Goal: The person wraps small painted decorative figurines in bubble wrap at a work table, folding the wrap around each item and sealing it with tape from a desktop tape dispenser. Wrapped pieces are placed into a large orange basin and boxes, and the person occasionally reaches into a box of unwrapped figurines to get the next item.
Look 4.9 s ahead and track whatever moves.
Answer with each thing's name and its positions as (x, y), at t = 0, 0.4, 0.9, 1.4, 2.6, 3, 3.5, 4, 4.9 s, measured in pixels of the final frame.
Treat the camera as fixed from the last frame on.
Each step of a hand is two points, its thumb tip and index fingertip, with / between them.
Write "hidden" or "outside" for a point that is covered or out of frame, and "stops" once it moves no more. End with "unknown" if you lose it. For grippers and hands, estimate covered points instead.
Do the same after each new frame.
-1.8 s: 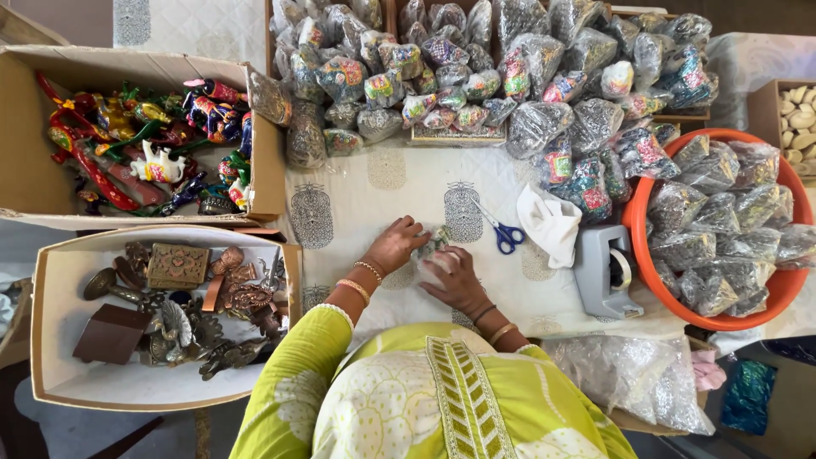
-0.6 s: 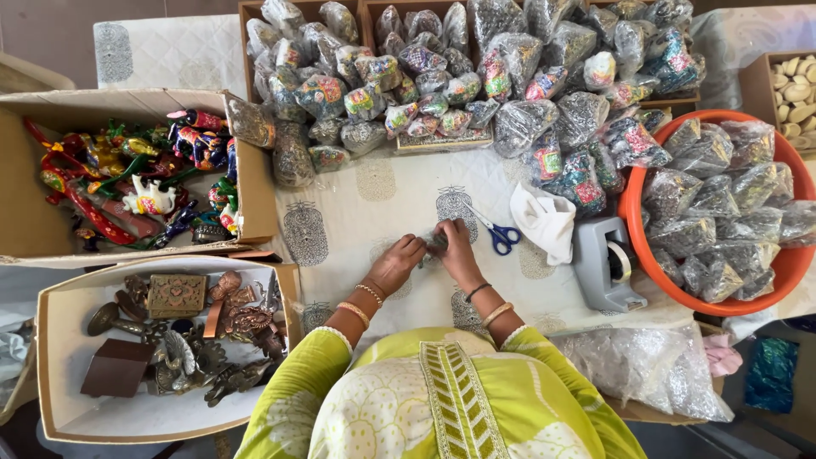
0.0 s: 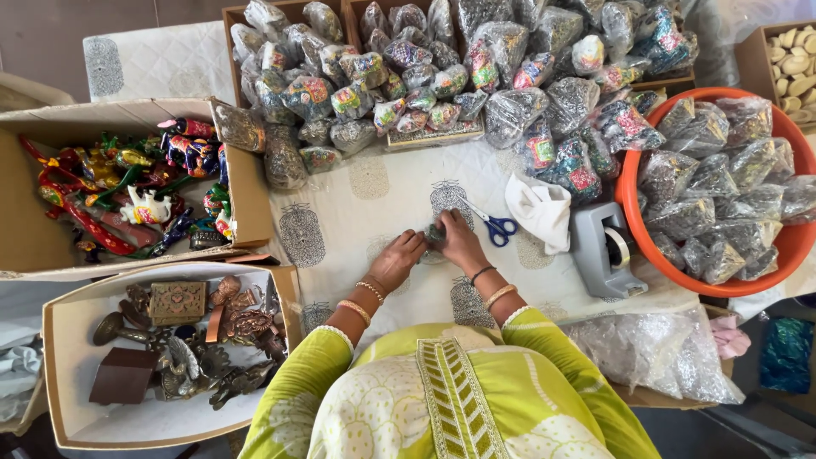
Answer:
small green painted figurine in bubble wrap: (432, 238) (436, 243) (428, 236) (428, 233) (418, 242) stops
left hand: (408, 258)/(425, 242) (412, 257)/(428, 246) (412, 254)/(426, 245) (409, 253)/(424, 238) (417, 249)/(416, 232) (417, 250)/(415, 230) (419, 249)/(414, 227) (414, 251)/(412, 232) (417, 259)/(411, 222)
right hand: (431, 244)/(441, 226) (446, 260)/(447, 237) (437, 253)/(433, 249) (428, 242)/(424, 221) (424, 254)/(426, 245) (428, 250)/(424, 242) (426, 246)/(419, 236) (426, 254)/(420, 247) (426, 244)/(410, 227)

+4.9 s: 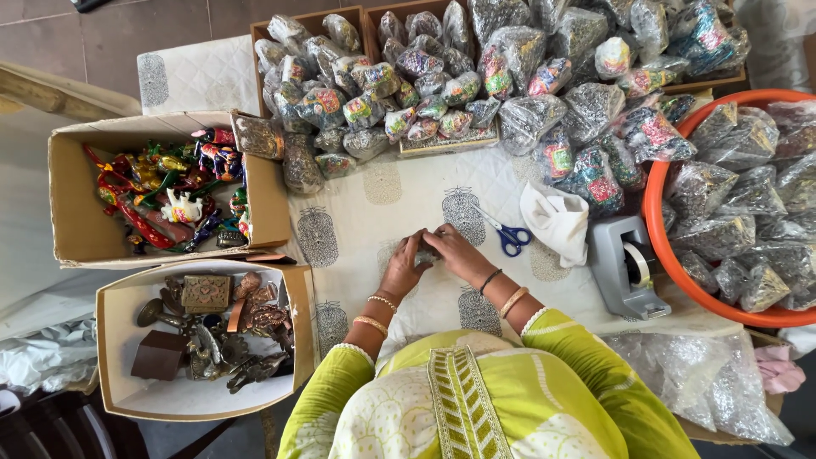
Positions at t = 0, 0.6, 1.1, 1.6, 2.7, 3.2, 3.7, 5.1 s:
left hand: (431, 265)/(424, 229) (428, 255)/(425, 232) (425, 255)/(425, 248) (422, 261)/(430, 254) (427, 272)/(431, 251) (422, 264)/(428, 255) (425, 264)/(431, 249) (415, 262)/(424, 252)
right hand: (440, 251)/(423, 233) (437, 247)/(431, 237) (438, 253)/(432, 250) (444, 242)/(443, 232) (438, 255)/(438, 244) (437, 254)/(436, 243) (438, 256)/(437, 244) (654, 291)/(654, 295)

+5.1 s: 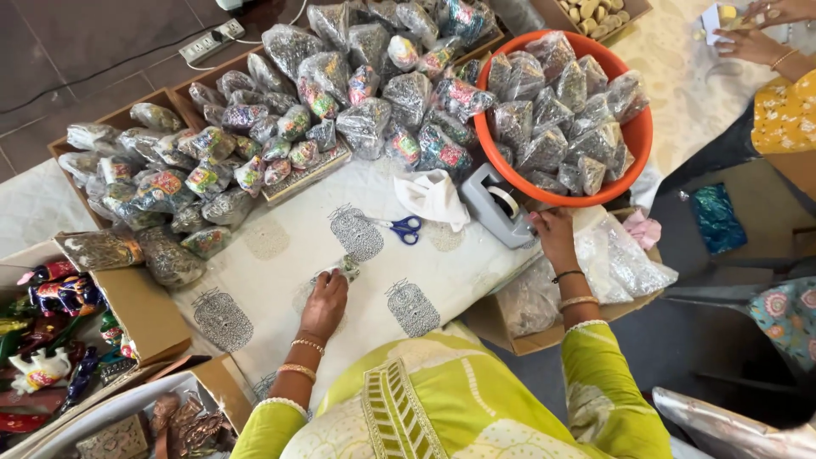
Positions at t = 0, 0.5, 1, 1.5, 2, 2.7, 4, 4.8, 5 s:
short strip of clear tape: hidden (540, 228) (540, 244) hidden hidden hidden hidden hidden hidden
left hand: (339, 291)/(343, 278) (341, 288)/(344, 279) (345, 291)/(346, 281) (351, 291)/(350, 282) (349, 297)/(351, 282) (355, 291)/(350, 279) (353, 292)/(348, 276) (329, 283)/(328, 267) (332, 282)/(325, 268)
right hand: (532, 214)/(534, 217) (544, 223)/(547, 221) (544, 237)/(545, 234) (455, 280)/(455, 277) (352, 274)/(355, 272) (351, 275)/(351, 270) (360, 278)/(348, 260) (366, 278)/(361, 261) (360, 306)/(343, 282)

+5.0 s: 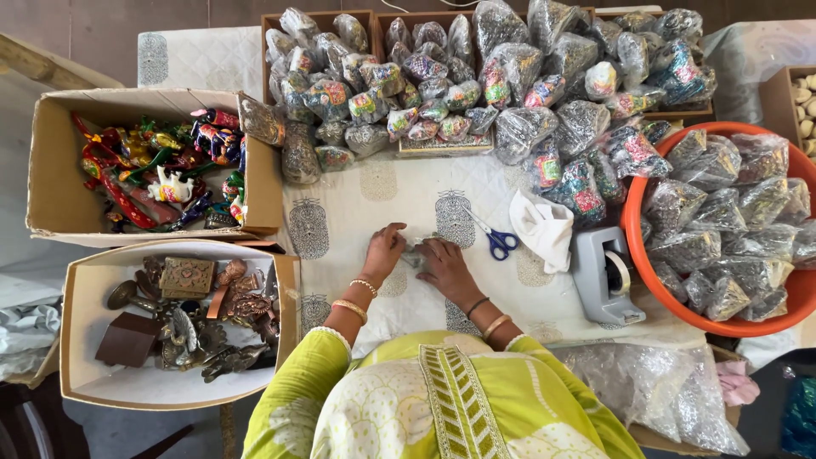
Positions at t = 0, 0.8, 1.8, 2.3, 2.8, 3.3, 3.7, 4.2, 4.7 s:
small green painted figurine in bubble wrap: (418, 250) (424, 234) (364, 184) (364, 162) stops
left hand: (404, 241)/(405, 226) (419, 250)/(420, 236) (362, 198)/(355, 176) (357, 177)/(355, 156) (364, 168)/(352, 148) (371, 165)/(355, 148) (377, 200)/(359, 186) (402, 273)/(393, 242) (407, 286)/(399, 255)
right hand: (418, 277)/(418, 248) (444, 235)/(432, 230) (448, 258)/(450, 246) (448, 259)/(450, 247) (449, 257)/(450, 246) (450, 254)/(451, 243) (451, 254)/(453, 243) (456, 245)/(482, 216) (463, 309)/(466, 280)

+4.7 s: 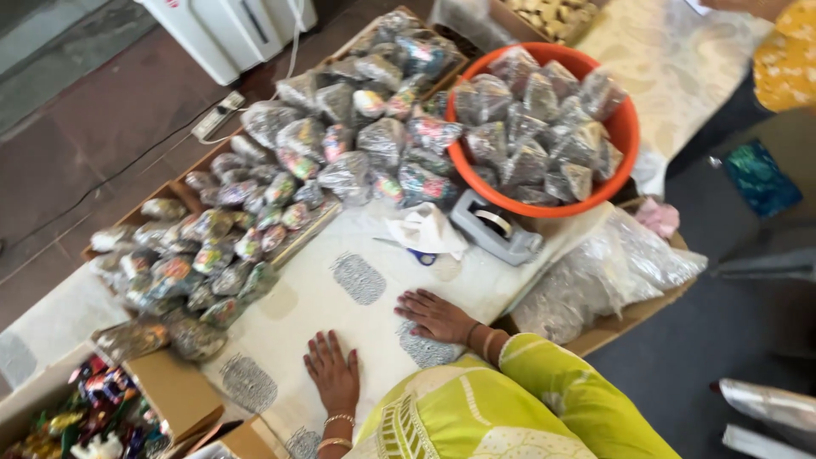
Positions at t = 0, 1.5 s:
right hand: (410, 334)/(395, 308) (531, 306)/(538, 312)

